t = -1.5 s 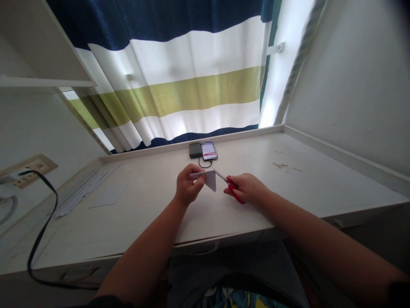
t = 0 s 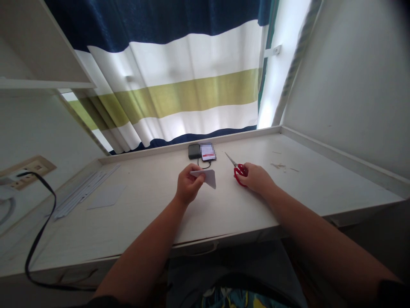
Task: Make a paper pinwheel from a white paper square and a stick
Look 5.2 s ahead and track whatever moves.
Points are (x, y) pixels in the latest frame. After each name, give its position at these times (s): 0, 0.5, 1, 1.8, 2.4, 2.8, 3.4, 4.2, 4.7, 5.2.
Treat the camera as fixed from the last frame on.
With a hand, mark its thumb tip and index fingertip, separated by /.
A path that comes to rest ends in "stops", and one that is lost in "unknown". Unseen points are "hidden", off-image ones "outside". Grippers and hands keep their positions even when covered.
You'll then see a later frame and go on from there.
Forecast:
creased white paper square: (208, 177) (207, 173) (208, 173) (208, 172) (212, 169) (214, 172) (214, 174) (211, 169) stops
red-handled scissors: (237, 168) (249, 170) stops
left hand: (205, 175)/(203, 175) (204, 171)/(201, 172) (208, 173)/(206, 166) (213, 177)/(208, 169) (213, 179)/(209, 168) (216, 183)/(209, 168) (216, 182)/(213, 166) (196, 165)/(198, 168) (198, 165)/(199, 170) (196, 164)/(196, 168)
right hand: (237, 174)/(242, 174) (215, 190)/(214, 165) (209, 186)/(209, 177) (212, 176)/(210, 181) (215, 177)/(214, 178) (214, 178)/(214, 179) (215, 180)/(215, 179) (222, 169)/(222, 168) (220, 169)/(219, 167) (221, 167)/(219, 166)

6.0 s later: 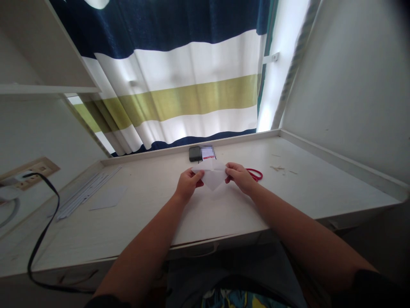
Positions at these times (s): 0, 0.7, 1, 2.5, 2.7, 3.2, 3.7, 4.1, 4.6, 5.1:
creased white paper square: (211, 173) (211, 171) (211, 171) (198, 198) (198, 199) (202, 169) (199, 169) (200, 169) (206, 173) (210, 177)
red-handled scissors: (250, 172) (250, 172) (250, 172) (241, 166) (234, 158) (222, 146) (223, 158) (226, 158) (227, 161) (229, 159)
left hand: (205, 171)/(203, 172) (204, 171)/(203, 172) (198, 167)/(199, 169) (200, 185)/(200, 179) (195, 201)/(199, 186) (198, 169)/(199, 168) (197, 170)/(189, 163) (198, 170)/(191, 163) (204, 175)/(199, 175) (207, 178)/(207, 184)
right hand: (222, 169)/(219, 168) (221, 170)/(221, 171) (222, 168)/(221, 170) (247, 174)/(251, 174) (239, 169)/(239, 167) (222, 166)/(221, 164) (225, 177)/(223, 172) (223, 173)/(224, 171) (221, 174)/(224, 176) (223, 172)/(227, 175)

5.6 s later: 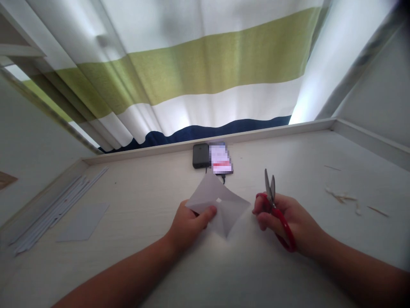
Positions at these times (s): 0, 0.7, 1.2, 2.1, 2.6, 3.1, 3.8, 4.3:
creased white paper square: (218, 202) (195, 184) (198, 186) (200, 188) (199, 189) (198, 190) stops
red-handled scissors: (275, 210) (255, 244) (251, 241) (252, 242) (251, 241) (252, 241) stops
left hand: (216, 207)/(210, 219) (197, 194)/(197, 201) (200, 198)/(204, 201) (204, 200)/(207, 205) (203, 201)/(206, 207) (204, 203)/(206, 216) (203, 207)/(204, 222) (201, 207)/(201, 222)
right hand: (254, 215)/(259, 216) (248, 256)/(250, 252) (244, 253)/(250, 260) (244, 257)/(251, 260) (244, 258)/(252, 263) (247, 266)/(255, 262) stops

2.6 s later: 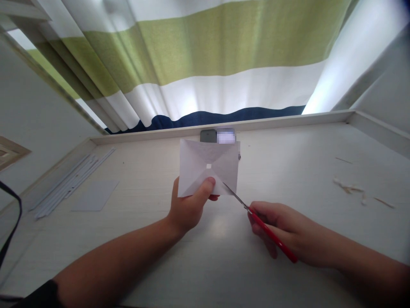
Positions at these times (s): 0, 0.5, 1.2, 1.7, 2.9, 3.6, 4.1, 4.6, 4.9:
left hand: (213, 179)/(214, 185) (213, 181)/(215, 193) (212, 185)/(212, 198) (210, 184)/(210, 199) (212, 188)/(207, 203) (209, 179)/(210, 188) (213, 182)/(215, 192) (217, 185)/(218, 197) (217, 185)/(218, 196)
right hand: (249, 232)/(256, 237) (252, 239)/(259, 236) (253, 240)/(261, 238) (252, 240)/(259, 237) (252, 243)/(258, 242) (252, 240)/(259, 241) (250, 243)/(255, 243) (249, 237)/(253, 240) (248, 238)/(252, 241)

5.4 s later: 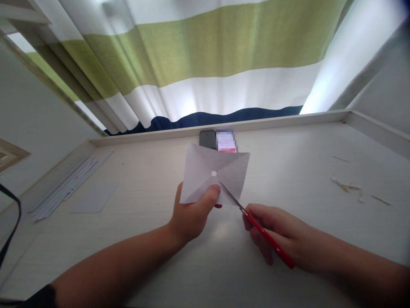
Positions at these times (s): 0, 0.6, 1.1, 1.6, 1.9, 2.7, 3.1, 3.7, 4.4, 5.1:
red-handled scissors: (252, 220) (251, 219) (256, 222) (271, 193) (271, 192) (270, 206) (269, 208) (267, 210) (266, 211) (265, 214)
left hand: (218, 186)/(220, 195) (217, 186)/(220, 198) (214, 184)/(215, 194) (210, 176)/(212, 172) (216, 179)/(215, 171) (213, 175)/(212, 168) (217, 177)/(216, 171) (216, 178)/(215, 174) (218, 179)/(216, 172) (222, 183)/(219, 175)
right hand: (246, 236)/(251, 239) (243, 233)/(252, 239) (251, 243)/(254, 235) (263, 210)/(272, 206) (261, 215)/(271, 208) (271, 223)/(278, 221) (267, 225)/(277, 226) (263, 222)/(271, 228) (261, 228)/(271, 228) (261, 233)/(270, 228)

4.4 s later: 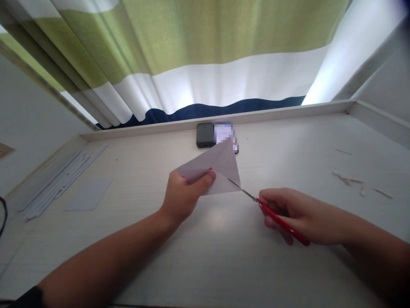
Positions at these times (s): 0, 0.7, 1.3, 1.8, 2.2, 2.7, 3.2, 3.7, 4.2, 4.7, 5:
creased white paper square: (211, 169) (215, 173) (217, 174) (219, 176) (218, 175) (215, 173) (214, 191) (218, 195) (219, 199) (221, 201) (222, 202)
red-handled scissors: (265, 207) (264, 209) (261, 207) (261, 209) (259, 207) (269, 201) (284, 200) (282, 208) (282, 214) (280, 215) (279, 217)
left hand: (215, 174)/(213, 167) (219, 178)/(217, 170) (220, 180)/(217, 175) (222, 182)/(218, 181) (221, 180)/(218, 177) (215, 174)/(215, 169) (212, 191)/(214, 186) (215, 193)/(217, 191) (215, 198)/(219, 196) (218, 201)/(220, 202) (219, 202)/(222, 202)
right hand: (260, 225)/(270, 224) (260, 230)/(270, 224) (255, 220)/(264, 224) (255, 222)/(266, 224) (252, 218)/(266, 221) (268, 220)/(281, 211) (284, 222)/(294, 210) (283, 225)/(296, 221) (278, 229)/(296, 225) (279, 232)/(296, 229) (277, 233)/(295, 229)

